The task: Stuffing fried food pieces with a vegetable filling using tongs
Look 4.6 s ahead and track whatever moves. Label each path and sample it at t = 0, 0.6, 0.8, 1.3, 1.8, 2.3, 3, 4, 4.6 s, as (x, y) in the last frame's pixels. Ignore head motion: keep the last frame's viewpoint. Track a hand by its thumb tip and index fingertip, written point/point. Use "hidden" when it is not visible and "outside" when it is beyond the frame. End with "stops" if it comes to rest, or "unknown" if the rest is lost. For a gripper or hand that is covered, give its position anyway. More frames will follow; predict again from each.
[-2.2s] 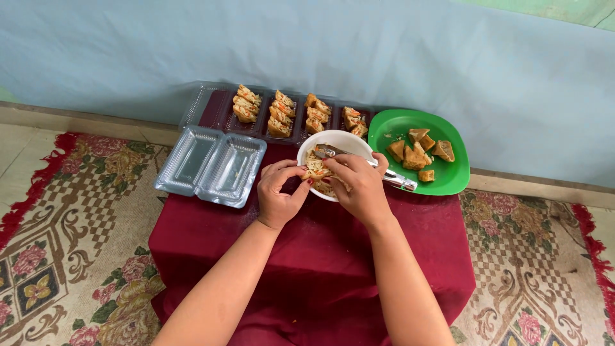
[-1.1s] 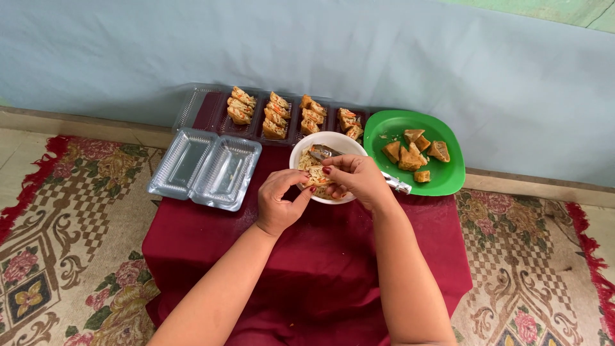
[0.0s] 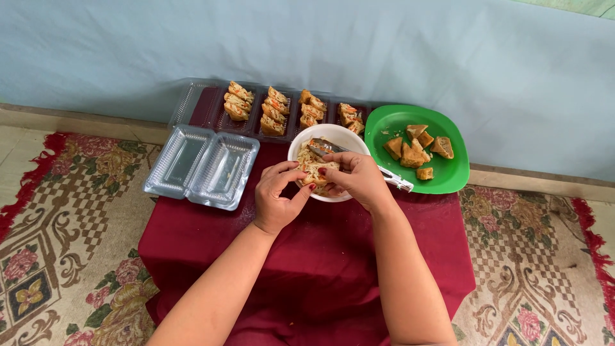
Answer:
stuffed fried tofu piece: (315, 174) (311, 167) (311, 164) (316, 174) (321, 175) (336, 184) (342, 183) (345, 182) (347, 180)
left hand: (313, 184)/(303, 176) (302, 176)/(296, 171) (301, 174)/(293, 167) (310, 184)/(302, 177) (312, 185)/(303, 177) (326, 195)/(319, 181) (339, 182)/(343, 180) (336, 177)/(337, 175) (336, 179)/(339, 175)
right hand: (324, 172)/(326, 161) (350, 176)/(349, 169) (352, 189)/(348, 179) (327, 196)/(333, 180) (329, 192)/(344, 164) (329, 196)/(343, 176) (331, 193)/(345, 172) (334, 192)/(347, 170) (335, 192)/(350, 167)

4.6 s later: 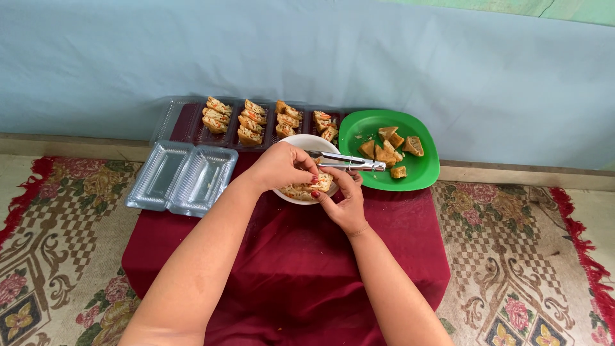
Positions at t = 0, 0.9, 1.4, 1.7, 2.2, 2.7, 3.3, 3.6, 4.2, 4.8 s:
stuffed fried tofu piece: (321, 181) (320, 180) (320, 181) (319, 181) (314, 180) (301, 170) stops
left hand: (311, 181)/(314, 177) (315, 178)/(315, 177) (315, 178)/(315, 175) (313, 178)/(314, 175) (301, 191)/(307, 174) (292, 180)/(297, 169) (299, 183)/(300, 173) (301, 182)/(299, 176) (301, 182)/(300, 176) (294, 182)/(292, 163)
right hand: (310, 192)/(322, 168) (311, 192)/(322, 170) (310, 192)/(321, 170) (310, 192)/(321, 171) (310, 190)/(321, 166) (304, 185)/(310, 156) (303, 182)/(303, 168) (305, 179)/(302, 173) (303, 183)/(306, 157) (308, 181)/(315, 161)

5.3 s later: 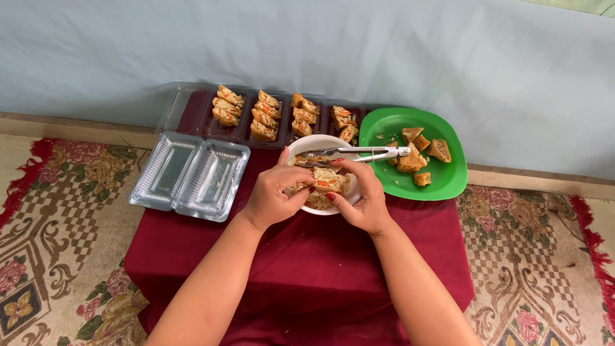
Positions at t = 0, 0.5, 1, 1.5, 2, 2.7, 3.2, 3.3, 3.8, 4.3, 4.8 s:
stuffed fried tofu piece: (322, 180) (285, 149) (217, 124) (219, 128) stops
triangular fried tofu piece: (409, 162) (409, 162) (409, 162) (409, 162) (409, 162) (409, 162) (409, 162) (409, 162) (409, 162) (410, 158) (435, 143)
left hand: (310, 189)/(312, 182) (269, 159)/(269, 155) (199, 133)/(204, 126) (202, 134)/(209, 126) (223, 222)/(222, 201) (259, 206)/(255, 206) (256, 158)/(273, 144) (257, 156)/(275, 145) (268, 154)/(280, 149) (279, 156)/(282, 144) (284, 163)/(285, 155)
right hand: (326, 193)/(336, 163) (339, 191)/(344, 163) (336, 191)/(341, 163) (336, 190)/(340, 163) (336, 190)/(339, 166) (337, 188)/(340, 169) (347, 177)/(341, 171) (351, 178)/(349, 165) (407, 176)/(414, 161) (397, 172)/(402, 166) (426, 157)/(437, 155)

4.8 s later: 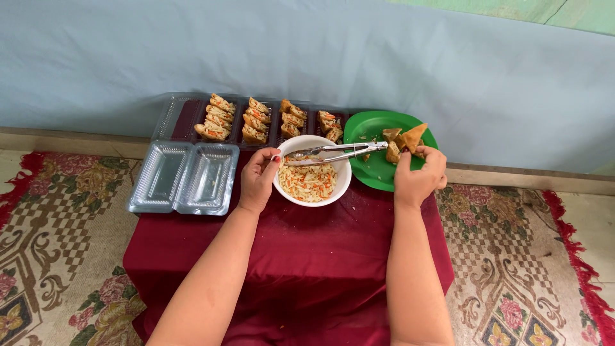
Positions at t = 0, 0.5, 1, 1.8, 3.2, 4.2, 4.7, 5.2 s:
triangular fried tofu piece: (413, 137) (338, 148) (307, 170) (287, 155) (279, 153) stops
metal tongs: (336, 153) (336, 153) (336, 153) (340, 152) (369, 169) (342, 156) (367, 170) (366, 181)
left hand: (280, 161)/(280, 154) (293, 164)/(280, 150) (304, 179)/(300, 159) (293, 166)/(288, 147) (282, 160)/(279, 148) stops
right hand: (407, 152)/(416, 149) (343, 161)/(347, 159) (323, 176)/(320, 173) (339, 169)/(336, 151) (357, 174)/(359, 159) (337, 166)/(327, 155) (359, 171)/(356, 174) (363, 194)/(347, 184)

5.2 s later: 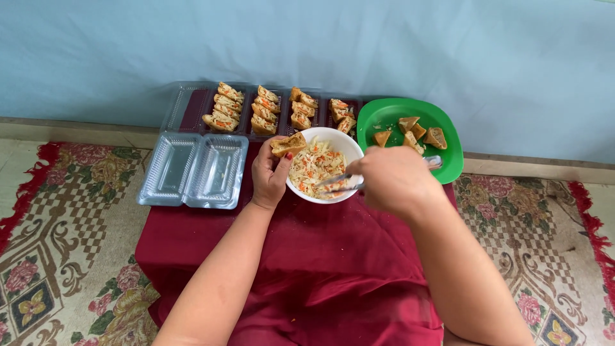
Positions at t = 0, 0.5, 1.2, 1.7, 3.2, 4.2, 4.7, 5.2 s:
triangular fried tofu piece: (289, 145) (290, 145) (290, 147) (315, 175) stops
metal tongs: (379, 175) (368, 170) (366, 180) (380, 177) (363, 173) (369, 173) (366, 180) (355, 187)
left hand: (290, 153)/(286, 139) (291, 153)/(288, 139) (293, 155)/(289, 141) (311, 167)/(308, 148) (299, 159)/(307, 153) (306, 150)/(309, 148) (303, 159)/(306, 157) (298, 158)/(303, 156)
right hand: (374, 189)/(358, 178) (357, 174)/(353, 155) (360, 189)/(356, 182) (373, 184)/(363, 163) (352, 178)/(348, 162) (363, 181)/(359, 156) (361, 189)/(354, 166) (350, 192)/(345, 170)

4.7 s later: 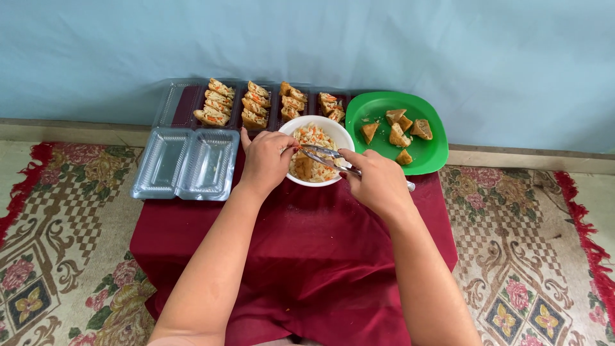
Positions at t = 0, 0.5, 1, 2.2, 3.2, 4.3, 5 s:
metal tongs: (354, 167) (344, 175) (340, 173) (374, 170) (369, 168) (371, 169) (352, 166)
left hand: (294, 150)/(297, 148) (289, 149)/(293, 147) (296, 146)/(298, 143) (295, 132)/(296, 139) (294, 139)/(304, 134) (307, 130)/(314, 134) (293, 139)/(298, 147)
right hand: (350, 176)/(343, 154) (339, 179)/(334, 158) (338, 175)/(331, 152) (365, 175)/(369, 153) (361, 176)/(364, 150) (362, 177)/(364, 150) (347, 174)/(342, 152)

